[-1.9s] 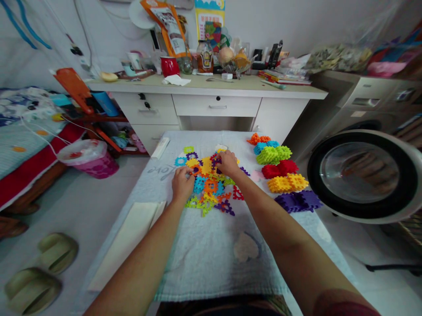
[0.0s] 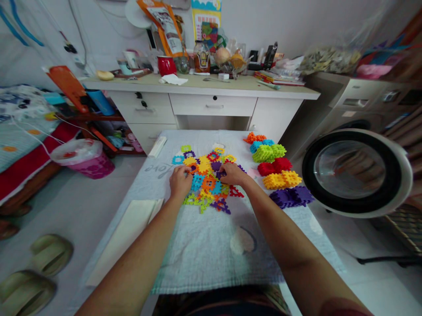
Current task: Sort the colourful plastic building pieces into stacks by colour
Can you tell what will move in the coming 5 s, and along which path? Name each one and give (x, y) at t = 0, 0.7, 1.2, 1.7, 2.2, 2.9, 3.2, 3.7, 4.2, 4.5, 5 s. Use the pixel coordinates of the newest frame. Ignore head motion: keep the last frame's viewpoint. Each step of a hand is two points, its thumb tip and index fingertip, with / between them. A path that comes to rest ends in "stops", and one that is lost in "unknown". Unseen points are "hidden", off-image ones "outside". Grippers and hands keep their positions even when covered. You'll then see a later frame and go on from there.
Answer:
purple square frame piece: (222, 173) (259, 182) (283, 193) (284, 193) hidden hidden hidden hidden hidden hidden hidden
solid purple square piece: (216, 166) (216, 166) (216, 166) (216, 166) (216, 166) (215, 166) (215, 166) (270, 177) (288, 192) (288, 193) hidden
right hand: (222, 178)/(220, 174) (259, 190)/(250, 176) (287, 201)/(275, 189) (281, 198)/(269, 184) (221, 171)/(216, 166) (216, 173)/(213, 164) (218, 172)/(214, 162) (272, 185)/(263, 172) (290, 200)/(280, 191) (287, 199)/(277, 184) (224, 181)/(218, 179)

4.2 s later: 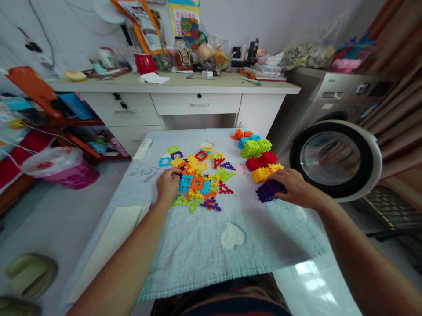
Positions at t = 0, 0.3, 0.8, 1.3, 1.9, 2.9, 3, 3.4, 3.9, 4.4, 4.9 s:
solid purple square piece: hidden hidden hidden hidden (206, 178) (212, 180) (213, 180) (255, 175) (290, 182) stops
right hand: (276, 192)/(267, 184) (273, 191)/(264, 178) (213, 179)/(207, 178) (211, 181)/(205, 177) (210, 182)/(207, 176) (217, 184)/(210, 179) (217, 184)/(210, 178) (257, 183)/(247, 169) (292, 188)/(282, 176) (280, 188)/(272, 173) (200, 216)/(194, 202)

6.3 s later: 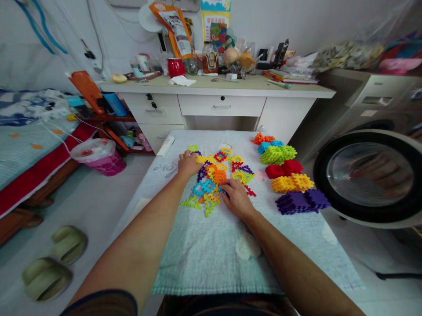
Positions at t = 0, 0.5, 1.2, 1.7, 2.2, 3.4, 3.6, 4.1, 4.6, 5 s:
purple square frame piece: (197, 154) (200, 157) (204, 161) (206, 160) (208, 157) (213, 181) stops
purple square frame piece: hidden hidden hidden hidden hidden (231, 185) (230, 186) (230, 187) (291, 186) (312, 198)
left hand: (201, 164)/(198, 158) (204, 168)/(199, 157) (207, 167)/(201, 162) (204, 166)/(203, 156) (207, 164)/(206, 154) (204, 185)/(205, 169) (197, 182)/(196, 172) (196, 183)/(195, 176) stops
right hand: (221, 194)/(218, 190) (222, 194)/(219, 190) (222, 194)/(219, 190) (223, 194)/(219, 190) (223, 195)/(219, 190) (230, 188)/(228, 182) (232, 196)/(226, 179) (232, 194)/(226, 179) (295, 196)/(282, 180) (312, 205)/(299, 190)

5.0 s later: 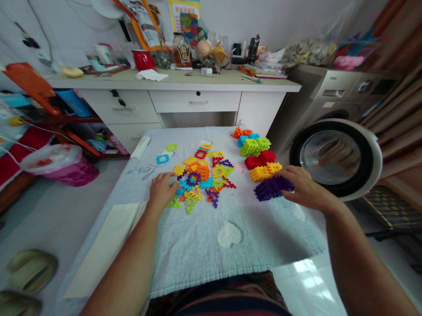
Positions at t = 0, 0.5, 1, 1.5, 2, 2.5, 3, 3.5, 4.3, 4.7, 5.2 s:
purple square frame piece: (193, 178) (193, 178) (193, 178) (193, 181) (202, 182) (207, 178) (282, 173) (288, 179) hidden hidden hidden
purple triangle piece: (213, 197) (213, 197) (213, 197) (213, 197) (213, 197) (213, 197) (213, 197) (213, 197) (212, 195) (211, 197) (225, 186)
left hand: (176, 182)/(175, 176) (176, 182)/(175, 175) (176, 182)/(175, 175) (176, 182)/(176, 175) (176, 182)/(176, 179) (176, 182)/(178, 177) (176, 182)/(178, 177) (176, 182)/(178, 177) (176, 182)/(178, 179) (184, 182)/(183, 175) (191, 216)/(189, 180)
right hand: (283, 189)/(272, 177) (278, 190)/(266, 179) (220, 190)/(214, 181) (195, 187)/(196, 177) (200, 187)/(203, 176) (206, 185)/(206, 173) (283, 182)/(276, 169) (292, 186)/(283, 174) (213, 202)/(213, 191) (218, 203)/(208, 194) (228, 194)/(220, 182)

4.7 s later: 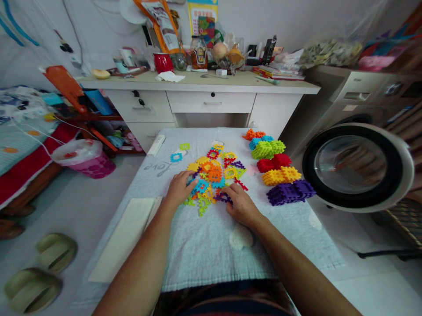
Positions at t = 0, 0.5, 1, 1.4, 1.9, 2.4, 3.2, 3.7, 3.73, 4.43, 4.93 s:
purple triangle piece: (224, 197) (238, 188) (302, 184) (306, 187) hidden hidden hidden hidden hidden hidden hidden
left hand: (196, 181)/(196, 174) (202, 215)/(202, 179) (197, 198)/(199, 176) (198, 193)/(193, 169) (194, 193)/(194, 173) (191, 183)/(188, 168) stops
right hand: (230, 204)/(220, 194) (241, 196)/(233, 183) (303, 189)/(298, 178) (307, 190)/(305, 181) (249, 179)/(244, 172) (233, 179)/(231, 174) (276, 162)/(275, 164) (279, 167)/(279, 170) (279, 167)/(279, 170) (275, 173)/(269, 171) (239, 161)/(236, 160)

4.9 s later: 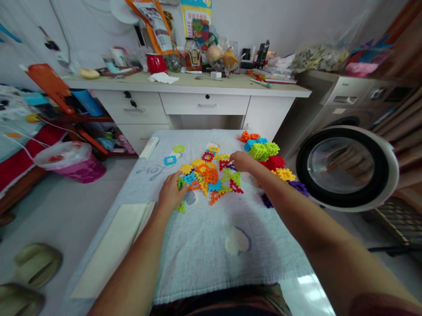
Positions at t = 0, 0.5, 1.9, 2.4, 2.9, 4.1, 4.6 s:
yellow square frame piece: (224, 158) (222, 159) (222, 160) (238, 156) (289, 168) hidden hidden
right hand: (234, 163)/(232, 162) (229, 161)/(226, 156) (228, 167)/(222, 158) (244, 160)/(237, 151) (294, 175)/(282, 167) (252, 174)/(244, 169) (238, 182)/(235, 173)

